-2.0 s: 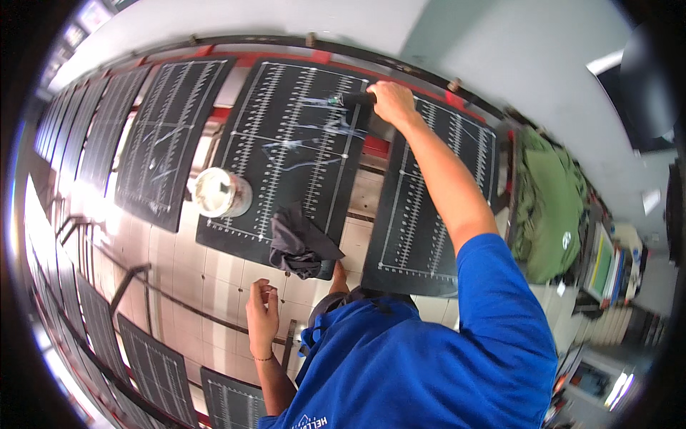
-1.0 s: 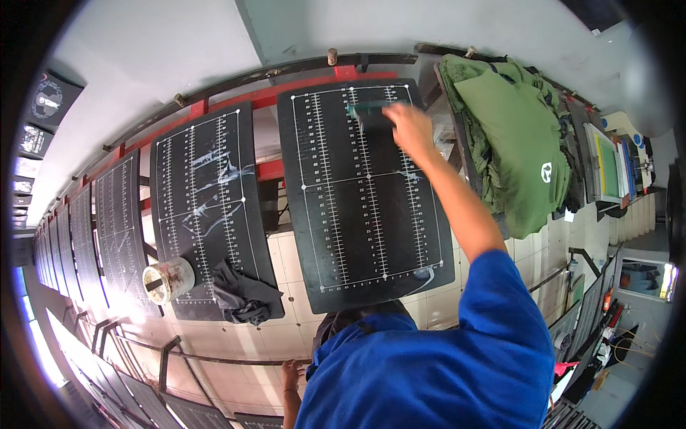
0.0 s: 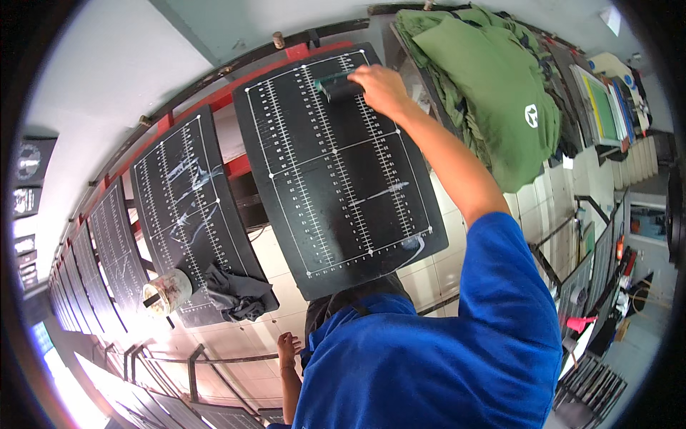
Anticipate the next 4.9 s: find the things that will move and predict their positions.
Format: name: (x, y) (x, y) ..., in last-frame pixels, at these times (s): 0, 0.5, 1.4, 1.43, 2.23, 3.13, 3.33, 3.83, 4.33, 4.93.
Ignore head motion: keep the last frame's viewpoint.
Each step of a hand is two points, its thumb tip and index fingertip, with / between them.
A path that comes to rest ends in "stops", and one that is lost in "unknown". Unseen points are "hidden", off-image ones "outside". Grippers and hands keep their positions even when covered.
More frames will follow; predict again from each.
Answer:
black squeegee with green blade: (339, 86) (370, 230) (409, 208) (415, 216) (335, 247) (209, 238) (202, 233) (272, 219) (328, 282) (252, 260)
dark gray rag: (238, 294) (238, 294) (238, 294) (238, 294) (238, 294) (238, 294) (238, 294) (238, 294) (240, 292) (217, 324)
left hand: (288, 332)/(290, 331) (256, 307)/(258, 305) (246, 309)/(249, 307) (245, 307)/(248, 305) (239, 298)/(242, 296) (249, 324)/(253, 322) (241, 323)/(245, 322) (216, 314)/(212, 303) (244, 308)/(229, 286) (215, 335)/(209, 329)
right hand: (369, 86)/(355, 80) (395, 239)/(381, 225) (433, 227)/(425, 205) (434, 235)/(428, 214) (343, 262)/(352, 262) (226, 240)/(224, 229) (222, 245)/(217, 231) (290, 241)/(288, 219) (349, 297)/(339, 284) (270, 286)/(274, 268)

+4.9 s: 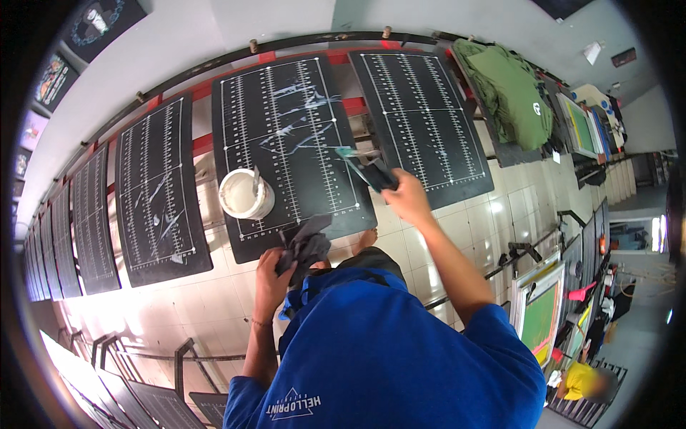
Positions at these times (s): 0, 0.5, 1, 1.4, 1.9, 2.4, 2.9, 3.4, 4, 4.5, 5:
black squeegee with green blade: (370, 169) (348, 164) (353, 211) (438, 129) (449, 222) (463, 197) (460, 110) (461, 195) (432, 107) (459, 110) (391, 45)
dark gray rag: (304, 245) (274, 247) (276, 251) (272, 244) (353, 248) (381, 249) (361, 274) (352, 291) (356, 313) (353, 287) (346, 295)
left hand: (292, 264)/(286, 256) (263, 267)/(251, 253) (277, 269)/(261, 250) (265, 265)/(258, 253) (355, 264)/(343, 261) (382, 266)/(372, 261) (358, 283)/(351, 282) (351, 299)/(345, 301) (356, 318)/(351, 320) (358, 295)/(352, 299) (349, 300)/(343, 305)
right hand: (386, 193)/(388, 180) (368, 184)/(363, 170) (377, 221)/(366, 204) (452, 142)/(448, 132) (467, 225)/(453, 216) (473, 202)/(466, 193) (474, 120)/(468, 109) (468, 216)/(468, 196) (447, 117)/(442, 108) (473, 123)/(469, 112) (398, 58)/(400, 58)

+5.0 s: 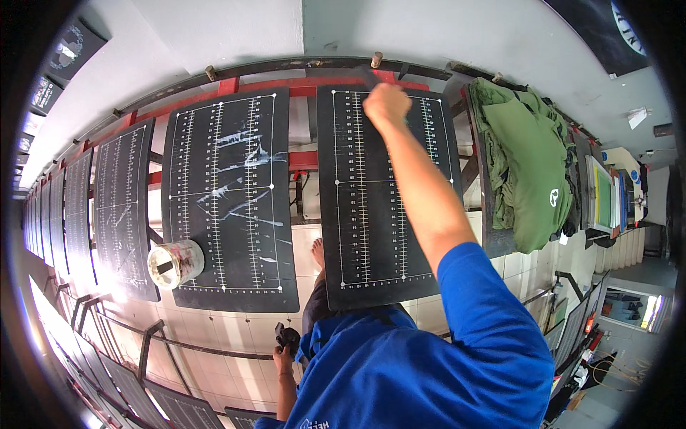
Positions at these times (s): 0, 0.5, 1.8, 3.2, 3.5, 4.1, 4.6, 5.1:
black squeegee with green blade: (370, 79) (356, 253) (458, 271) (481, 247) (482, 243) (511, 227) (517, 232) (504, 239)
dark gray rag: (286, 338) (292, 324) (325, 273) (314, 294) (312, 289) (332, 300) (324, 298) (419, 287)
left hand: (288, 344)/(283, 344) (291, 331)/(289, 334) (323, 303)/(321, 293) (319, 310)/(311, 300) (314, 289)/(300, 289) (343, 299)/(336, 302) (327, 297)/(317, 302) (412, 287)/(410, 288)
right hand: (376, 98)/(381, 97) (376, 262)/(364, 246) (468, 295)/(467, 279) (495, 265)/(492, 256) (499, 258)/(494, 248) (524, 240)/(520, 232) (531, 241)/(525, 233) (519, 246)/(513, 239)

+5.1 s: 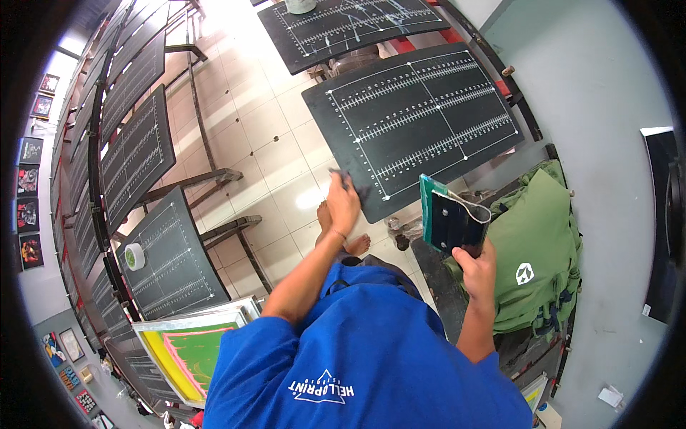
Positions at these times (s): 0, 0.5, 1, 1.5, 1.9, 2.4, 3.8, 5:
black squeegee with green blade: (453, 220) (505, 241) (507, 307) (466, 294) (447, 257) (381, 237) (336, 33) (312, 28)
dark gray rag: (349, 187) (394, 226) (471, 184) (471, 102) (464, 52) (403, 69) outside outside
left hand: (348, 176)/(345, 178) (384, 243)/(389, 239) (461, 191)/(464, 189) (522, 135)/(524, 134) (460, 51)/(457, 47) (404, 67)/(396, 66) outside (295, 27)/(304, 3)
right hand: (456, 249)/(459, 236) (495, 270)/(507, 254) (486, 325)/(510, 321) (446, 303)/(470, 319) (416, 262)/(450, 286) (338, 241)/(379, 263) (319, 36)/(342, 43) (297, 42)/(313, 28)

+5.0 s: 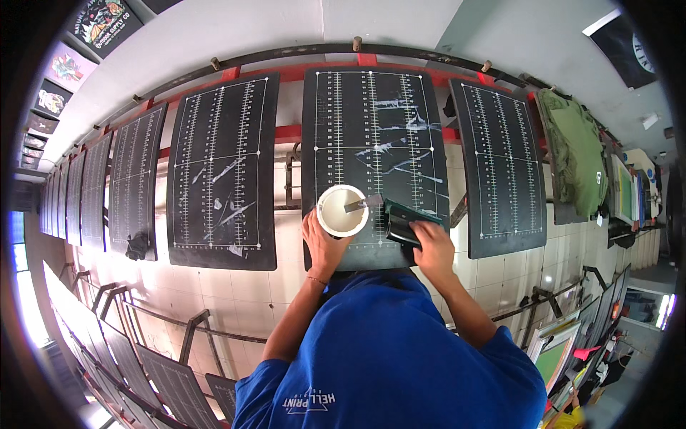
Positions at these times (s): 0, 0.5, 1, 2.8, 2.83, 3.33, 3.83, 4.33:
black squeegee with green blade: (411, 223) (393, 243) (388, 247) stops
white plastic glue tub: (342, 211) (331, 201) (334, 208) (246, 205) (242, 205) (215, 202) (186, 187) (128, 168)
long flat metal spatula: (362, 204) (355, 198) (354, 211) (328, 195) (328, 199) (281, 184) (187, 169) (121, 152)
left hand: (352, 232)/(320, 206) (335, 231)/(309, 199) (347, 235)/(315, 200) (272, 233)/(246, 211) (267, 233)/(241, 210) (226, 234)/(197, 203) (196, 215)/(165, 193) (142, 175)/(126, 180)
right hand: (418, 246)/(415, 223) (397, 272)/(389, 245) (366, 231)/(375, 202) (340, 240)/(336, 224) (339, 245)/(337, 230) (347, 227)/(344, 212) (202, 182)/(210, 163) (301, 221)/(309, 213)

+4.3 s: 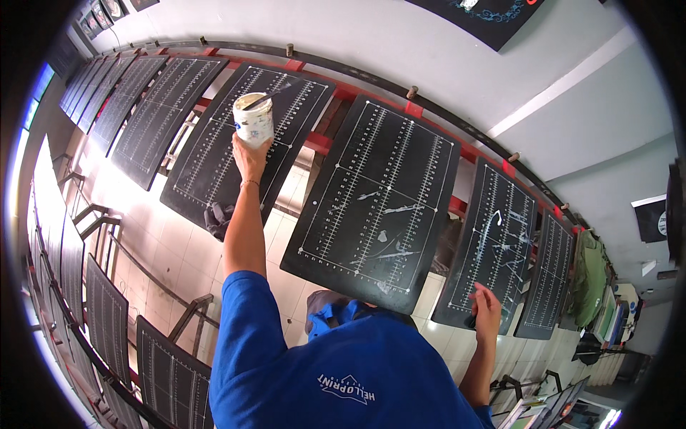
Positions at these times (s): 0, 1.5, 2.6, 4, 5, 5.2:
black squeegee with green blade: (495, 318) (495, 318) (495, 318) (491, 276) (500, 194) (491, 234)
dark gray rag: (218, 220) (218, 220) (219, 214) (356, 326) (335, 347) (335, 347)
left hand: (272, 141)/(243, 131) (241, 134)/(235, 118) (220, 213)/(205, 206) (344, 328)/(334, 318) (325, 348)/(317, 344) (323, 348)/(322, 347)
right hand: (480, 289)/(476, 283) (457, 304)/(455, 296) (475, 337)/(489, 323) (481, 290)/(489, 275) (500, 206)/(501, 195) (489, 247)/(490, 232)

